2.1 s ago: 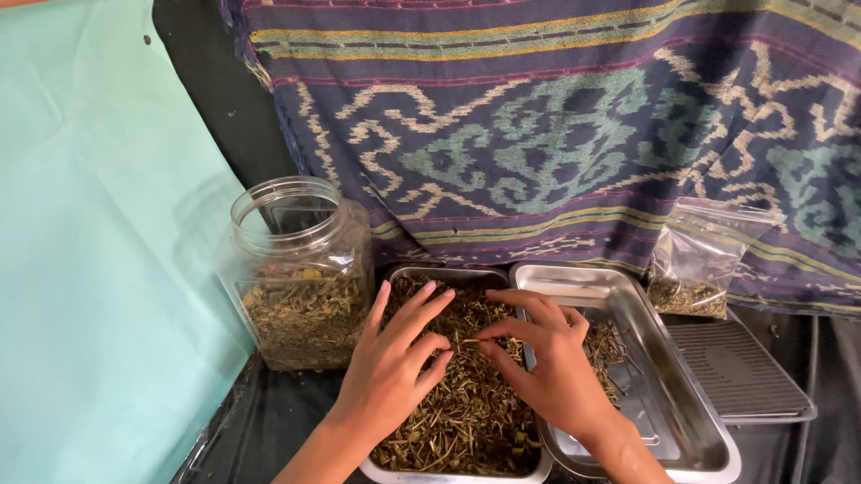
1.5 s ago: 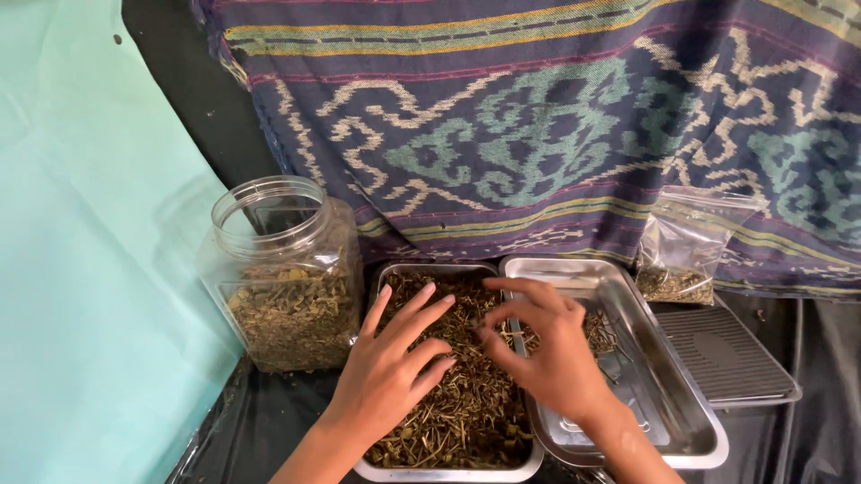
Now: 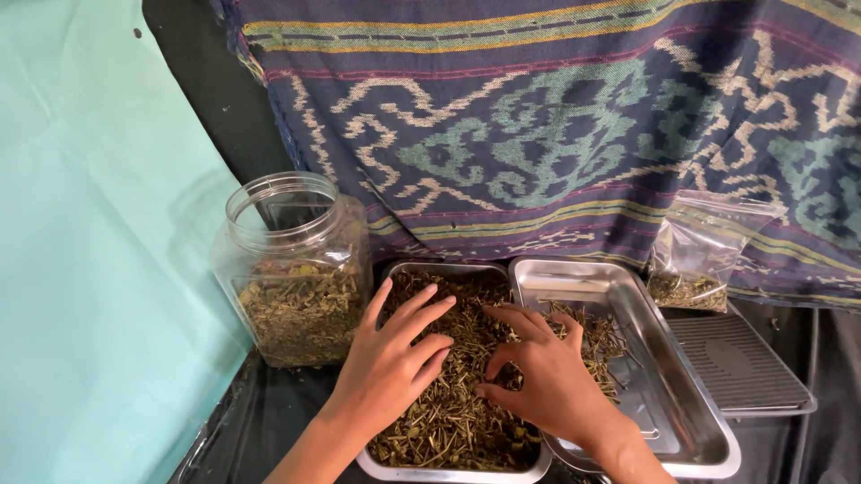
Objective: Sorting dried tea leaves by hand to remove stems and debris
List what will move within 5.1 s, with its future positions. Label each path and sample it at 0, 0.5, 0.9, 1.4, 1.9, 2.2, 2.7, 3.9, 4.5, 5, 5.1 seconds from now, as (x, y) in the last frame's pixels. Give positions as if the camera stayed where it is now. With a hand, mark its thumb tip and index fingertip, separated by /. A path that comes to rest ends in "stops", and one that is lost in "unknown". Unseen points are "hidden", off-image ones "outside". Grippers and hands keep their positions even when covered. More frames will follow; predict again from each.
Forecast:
thin dried tea stem: (478, 387) (473, 370) (477, 368) (514, 327) hidden hidden hidden hidden hidden hidden hidden
small dried tea leaf piece: hidden hidden hidden hidden hidden hidden hidden (496, 372) (484, 348) (476, 345) (476, 346)
left hand: (447, 352)/(451, 345) (467, 372)/(475, 351) (470, 370)/(475, 366) (454, 358)/(458, 342) (447, 352)/(447, 353) (446, 351)/(445, 351) (446, 355)/(444, 354) (455, 359)/(454, 358) (489, 388)/(475, 353) (472, 362)/(470, 350) (470, 358)/(472, 350)
right hand: (479, 393)/(491, 388) (474, 375)/(475, 377) (477, 378)/(475, 379) (520, 336)/(515, 334) (558, 331)/(555, 321) (506, 375)/(525, 378) (520, 361)/(516, 374) (497, 380)/(505, 377) (491, 349)/(487, 355) (479, 348)/(470, 345) (479, 348)/(471, 346)

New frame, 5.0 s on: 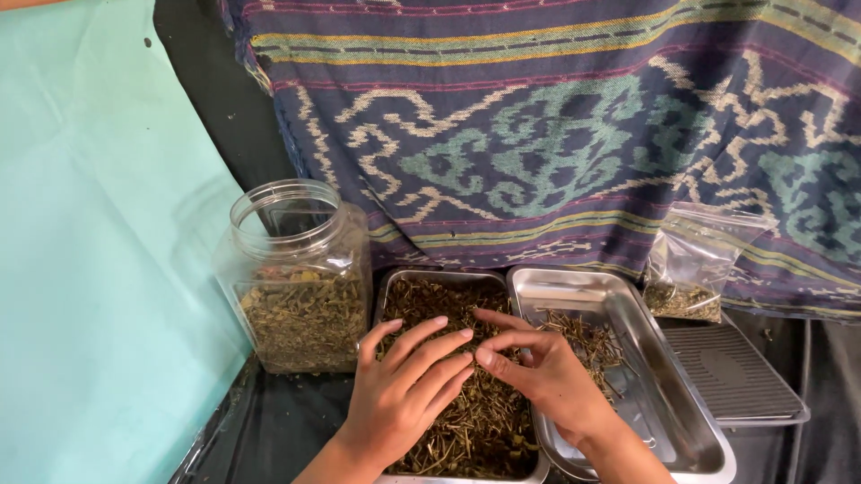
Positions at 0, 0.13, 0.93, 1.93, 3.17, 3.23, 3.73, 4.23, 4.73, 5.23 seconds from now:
small dried tea leaf piece: (475, 354) (476, 354) (476, 370) (279, 184) hidden hidden hidden hidden hidden hidden
left hand: (471, 370)/(470, 359) (470, 367)/(472, 358) (476, 378)/(471, 367) (273, 188)/(268, 199) (471, 381)/(436, 349) (468, 369)/(438, 340) (444, 334)/(442, 323) (446, 366)/(437, 353) (445, 362)/(437, 369) (442, 366)/(438, 371)
right hand: (478, 357)/(469, 354) (478, 356)/(470, 354) (472, 374)/(470, 378) (482, 350)/(478, 354) (495, 345)/(490, 328) (494, 346)/(491, 329) (494, 348)/(491, 331) (496, 360)/(487, 357) (505, 342)/(505, 336) (504, 345)/(506, 331)

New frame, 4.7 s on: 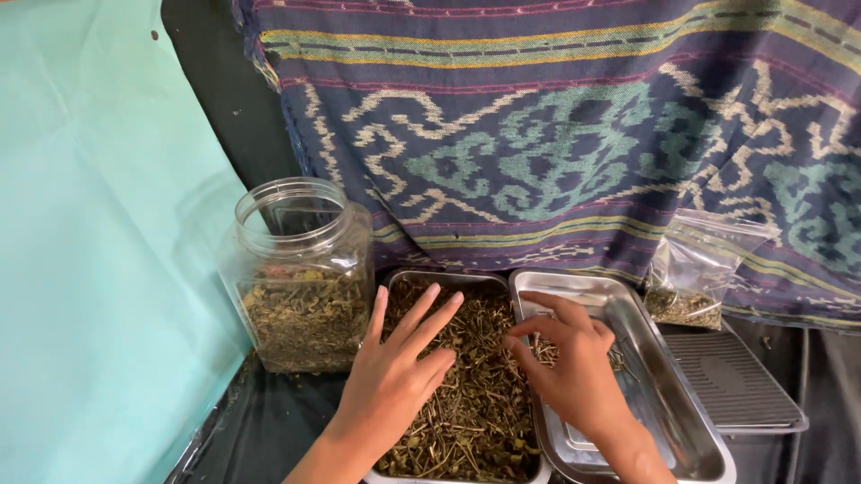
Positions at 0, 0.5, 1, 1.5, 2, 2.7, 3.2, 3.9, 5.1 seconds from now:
left hand: (449, 364)/(441, 370) (446, 368)/(442, 372) (451, 370)/(448, 365) (448, 368)/(445, 368) (447, 363)/(444, 366) (450, 365)/(445, 372) (451, 365)/(446, 369) (461, 370)/(460, 347) (405, 265)/(402, 253)
right hand: (510, 345)/(509, 339) (507, 348)/(510, 334) (483, 363)/(478, 362) (473, 349)/(469, 340) (556, 318)/(555, 320) (490, 360)/(485, 355) (470, 378)/(468, 357) (473, 369)/(470, 364) (488, 349)/(478, 348)

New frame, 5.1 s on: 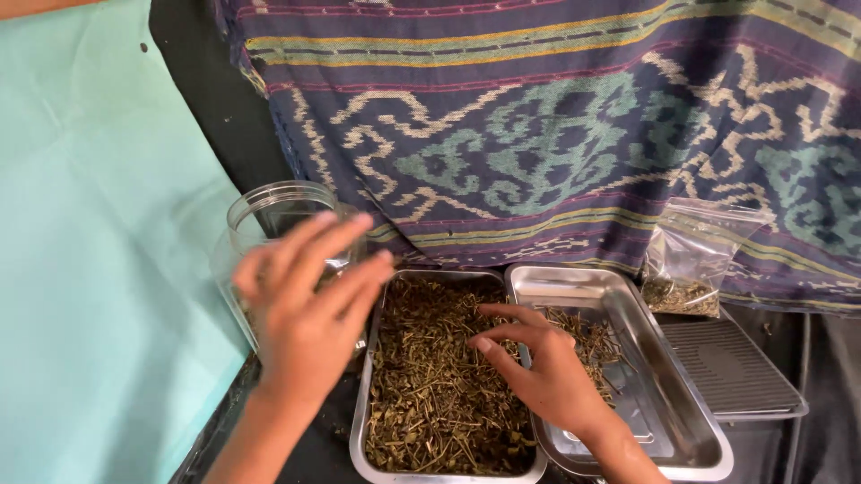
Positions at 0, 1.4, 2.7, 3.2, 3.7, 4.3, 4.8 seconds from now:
thin dried tea stem: hidden hidden (462, 353) (499, 332) hidden hidden hidden
left hand: (392, 263)/(387, 251) (465, 373)/(452, 360) (458, 355)/(453, 357) (442, 351)/(442, 341) (440, 355)/(436, 360) (441, 358)/(439, 363) (443, 360)/(441, 366)
right hand: (479, 343)/(471, 342) (472, 355)/(468, 353) (468, 362)/(468, 357) (503, 340)/(503, 336) (543, 335)/(550, 339) (496, 352)/(488, 329) (493, 351)/(490, 343)

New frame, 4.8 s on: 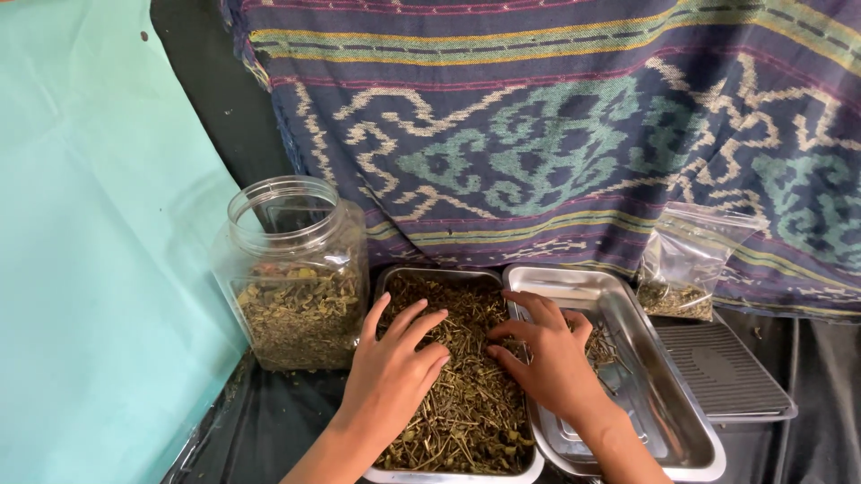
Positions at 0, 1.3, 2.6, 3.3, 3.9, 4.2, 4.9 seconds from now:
small dried tea leaf piece: hidden hidden hidden (462, 361) (477, 358) (473, 362) (276, 193)
left hand: (443, 359)/(441, 364) (447, 355)/(446, 359) (457, 367)/(456, 364) (453, 362)/(454, 359) (469, 371)/(478, 350) (473, 364)/(468, 368) (277, 196)/(268, 212)
right hand: (492, 350)/(489, 342) (533, 364)/(534, 370) (479, 375)/(482, 375) (468, 372)/(472, 370) (473, 363)/(469, 364) (476, 365)/(467, 370) (486, 337)/(476, 341)

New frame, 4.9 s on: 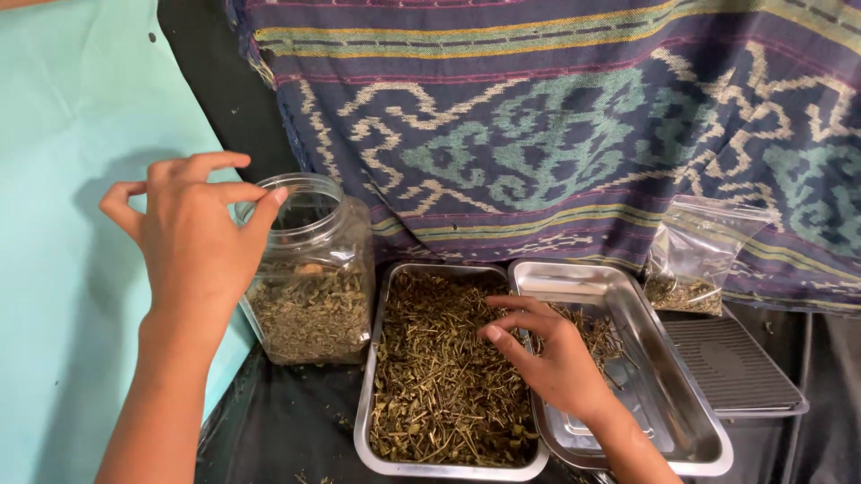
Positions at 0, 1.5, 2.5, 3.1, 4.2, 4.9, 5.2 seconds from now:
left hand: (281, 193)/(272, 209) (462, 371)/(462, 337) (448, 347)/(451, 339) (444, 344)/(448, 337) (459, 354)/(450, 353) (457, 352)/(461, 337) (454, 352)/(462, 335)
right hand: (489, 332)/(479, 336) (485, 339)/(478, 337) (496, 371)/(500, 371) (501, 371)/(504, 372) (569, 296)/(581, 311) (552, 326)/(548, 326) (544, 365)/(546, 319)

